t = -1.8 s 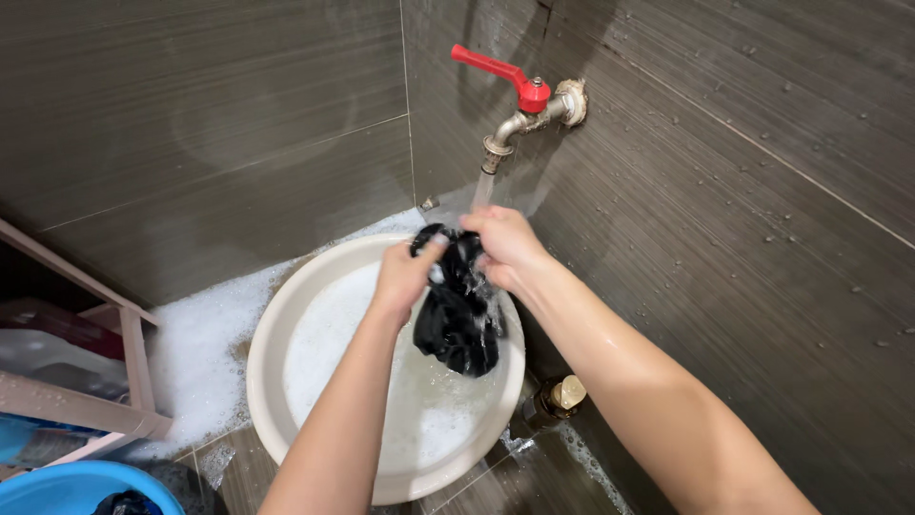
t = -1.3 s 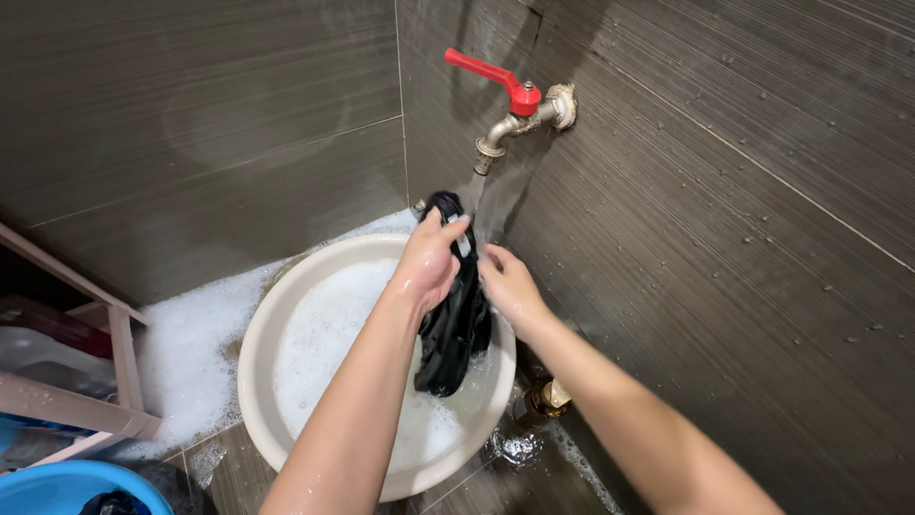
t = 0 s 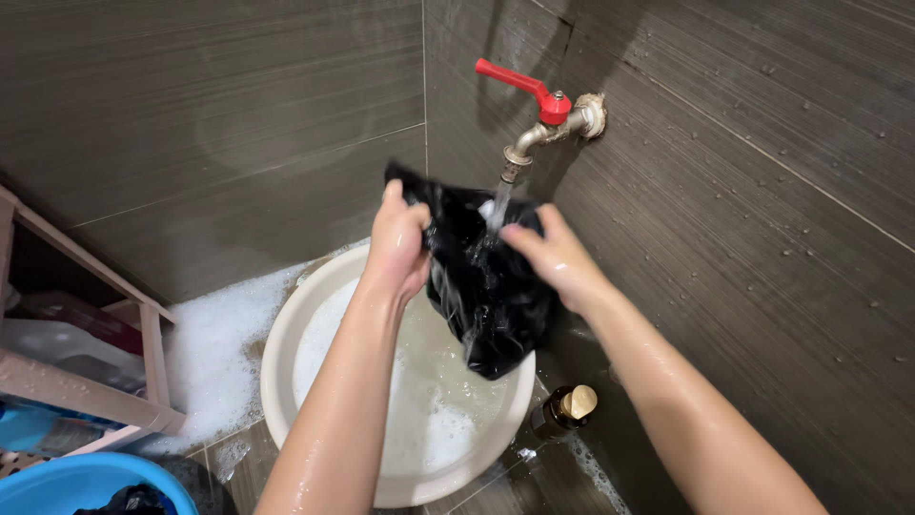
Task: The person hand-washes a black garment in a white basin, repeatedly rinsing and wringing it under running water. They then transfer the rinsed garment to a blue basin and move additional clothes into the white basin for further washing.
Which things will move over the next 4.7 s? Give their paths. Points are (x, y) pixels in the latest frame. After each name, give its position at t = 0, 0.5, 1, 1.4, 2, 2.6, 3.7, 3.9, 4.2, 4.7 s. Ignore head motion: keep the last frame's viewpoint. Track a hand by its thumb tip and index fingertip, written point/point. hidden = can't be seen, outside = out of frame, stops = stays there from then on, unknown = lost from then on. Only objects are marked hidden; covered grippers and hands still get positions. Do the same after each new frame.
black garment: (479, 272) (454, 276) (473, 331) (484, 343) (468, 276) (423, 250) (464, 267) (465, 275) (478, 304) (460, 288)
left hand: (430, 222)/(414, 176) (384, 219)/(383, 195) (480, 237)/(478, 242) (464, 237)/(496, 254) (462, 202)/(435, 179) (399, 195)/(350, 172) (431, 231)/(380, 200) (450, 242)/(408, 221) (453, 234)/(480, 243) (417, 203)/(435, 225)
right hand: (508, 235)/(515, 223) (540, 236)/(517, 204) (474, 227)/(470, 240) (482, 239)/(483, 258) (452, 319)/(474, 265) (466, 257)/(484, 239) (544, 227)/(525, 226) (531, 219)/(503, 221) (502, 199)/(482, 212) (495, 309)/(511, 274)

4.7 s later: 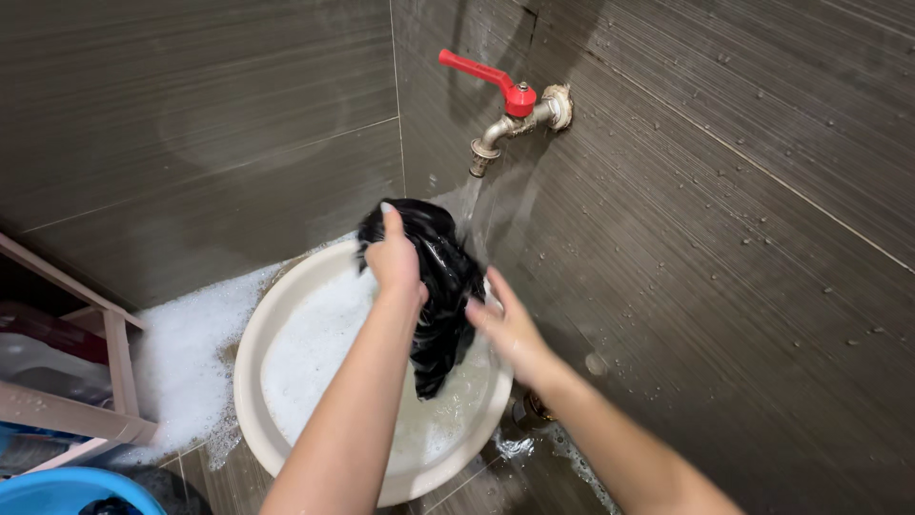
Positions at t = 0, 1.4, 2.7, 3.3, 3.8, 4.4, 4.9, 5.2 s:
black garment: (437, 289) (452, 294) (445, 287) (457, 313) (452, 286) (464, 295) (460, 280) (430, 286)
left hand: (390, 204)/(411, 226) (368, 206)/(381, 212) (454, 279)/(409, 249) (455, 247)/(443, 227) (399, 217)/(423, 214) (411, 245)/(434, 244) (427, 249)/(453, 253) (391, 236)/(424, 231)
right hand: (474, 309)/(490, 272) (519, 343)/(507, 334) (446, 185)/(440, 182) (446, 212)/(445, 219) (463, 278)/(463, 273) (493, 339)/(504, 303) (487, 240)/(477, 237) (433, 259)/(427, 245)

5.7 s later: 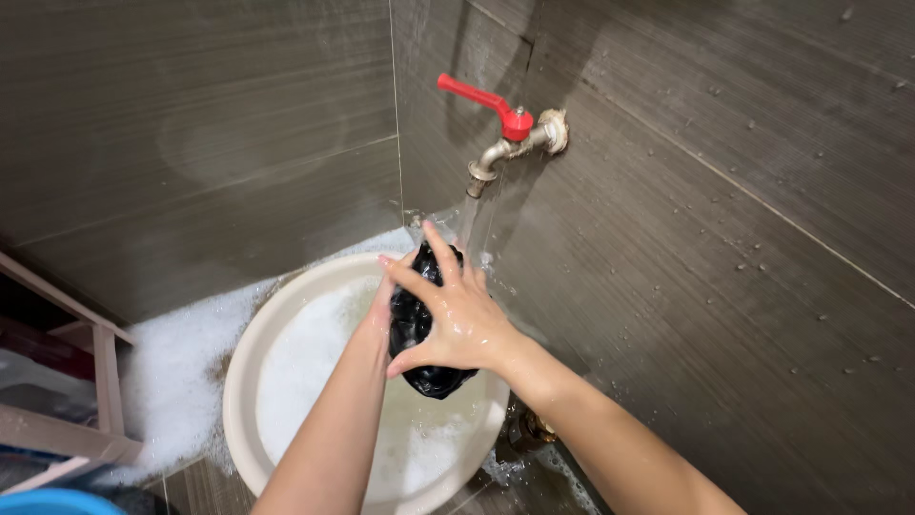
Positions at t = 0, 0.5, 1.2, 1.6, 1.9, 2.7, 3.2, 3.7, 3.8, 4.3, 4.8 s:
black garment: (426, 322) (440, 311) (435, 287) (450, 290) (442, 288) (430, 297) (443, 300) (409, 284) (415, 276) (467, 276) (476, 278)
left hand: (406, 243)/(447, 246) (397, 235)/(437, 241) (431, 264)/(422, 249) (445, 268)/(435, 251) (436, 267)/(426, 253) (420, 273)/(411, 259) (396, 251)/(424, 238) (413, 257)/(443, 247) (423, 256)/(448, 253) (389, 261)/(400, 274) (450, 254)/(453, 252)
right hand: (410, 365)/(394, 270) (405, 284)/(402, 265) (472, 234)/(456, 230) (470, 231)/(456, 228) (470, 235)/(457, 231) (466, 239)/(454, 235) (445, 265)/(444, 259) (409, 286)/(410, 252) (409, 251)/(418, 227) (490, 179)/(491, 200) (496, 203)/(484, 203)

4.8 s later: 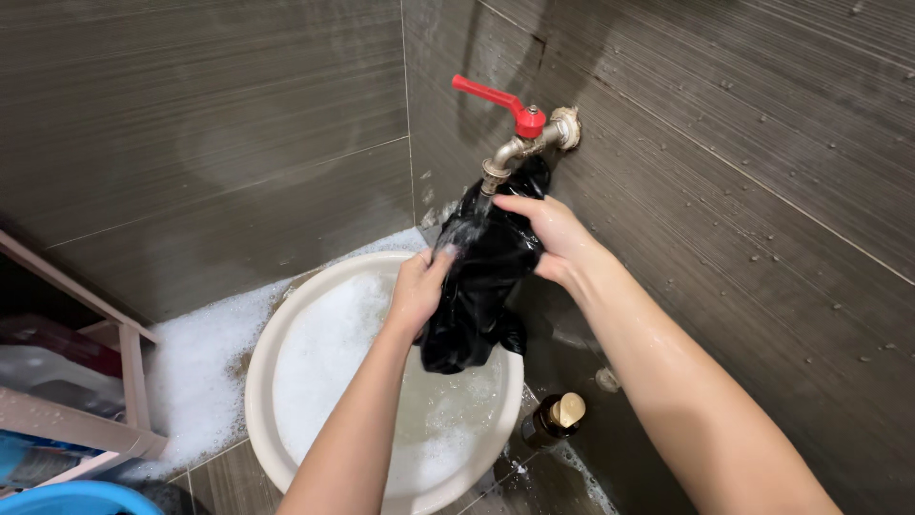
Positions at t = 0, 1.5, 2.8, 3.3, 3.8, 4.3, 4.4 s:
black garment: (479, 275) (455, 299) (279, 335) outside outside outside outside
white plastic basin: (383, 386) (383, 386) (383, 386) (383, 386) (408, 375) stops
left hand: (454, 252)/(456, 250) (429, 250)/(434, 258) (203, 302)/(247, 310) outside outside outside outside
right hand: (497, 200)/(486, 200) (512, 264)/(456, 284) (378, 210)/(335, 156) (400, 185)/(383, 165) (471, 391)/(487, 426) (499, 428)/(500, 440) (505, 425)/(502, 434)

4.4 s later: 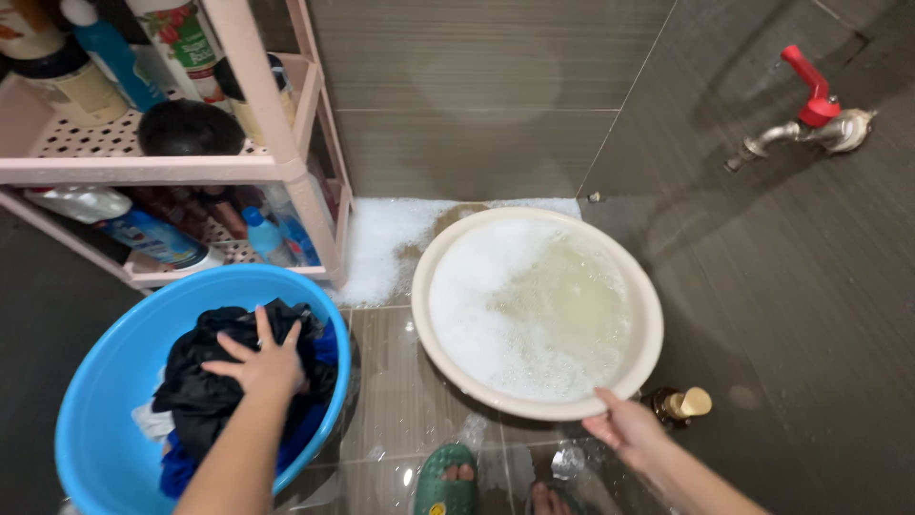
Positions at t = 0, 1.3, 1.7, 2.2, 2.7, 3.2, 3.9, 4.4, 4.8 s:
black garment: (229, 372) (244, 360) stops
white plastic basin: (538, 313) (549, 294) (581, 328) (601, 384) (582, 340) (540, 307) stops
left hand: (304, 375)/(299, 321) (323, 416)/(326, 415) (324, 414)/(325, 413) (330, 425)/(333, 421) (405, 267)/(384, 262) (429, 324)/(413, 326) (565, 269)/(565, 262) (408, 248)/(402, 234) (404, 297)/(395, 291)
right hand: (608, 387)/(599, 395) (617, 243)/(620, 239) (616, 260)/(620, 251) (565, 348)/(576, 336) (641, 252)/(644, 231) (725, 49)/(763, 56) (608, 252)/(598, 247) (624, 232)/(614, 228) (634, 220)/(623, 214)

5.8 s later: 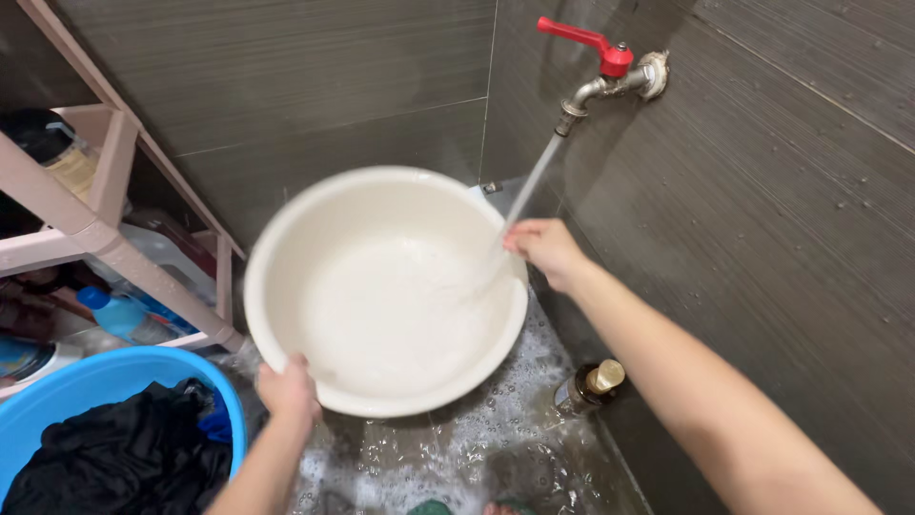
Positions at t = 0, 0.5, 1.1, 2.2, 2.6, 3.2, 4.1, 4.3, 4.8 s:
white plastic basin: (386, 292) (436, 299) (448, 312) (448, 317) (369, 300) (353, 271) (439, 335) stops
red tap lever: (588, 40) (588, 40) (588, 40) (588, 40) (588, 40) (588, 40) (570, 45) (561, 56) (559, 64)
left hand: (301, 354)/(289, 346) (413, 400)/(396, 389) (440, 415)/(417, 388) (350, 372)/(345, 386) (281, 300)/(276, 274) (262, 325)/(245, 312) (374, 425)/(333, 375) (427, 435)/(394, 366) (432, 445)/(411, 422)
right hand: (513, 246)/(512, 237) (540, 270)/(551, 261) (524, 225)/(526, 217) (550, 248)/(556, 243) (492, 283)/(489, 281) (517, 189)/(513, 184) (550, 63)/(564, 30) (536, 74)/(552, 53) (548, 66)/(546, 58)

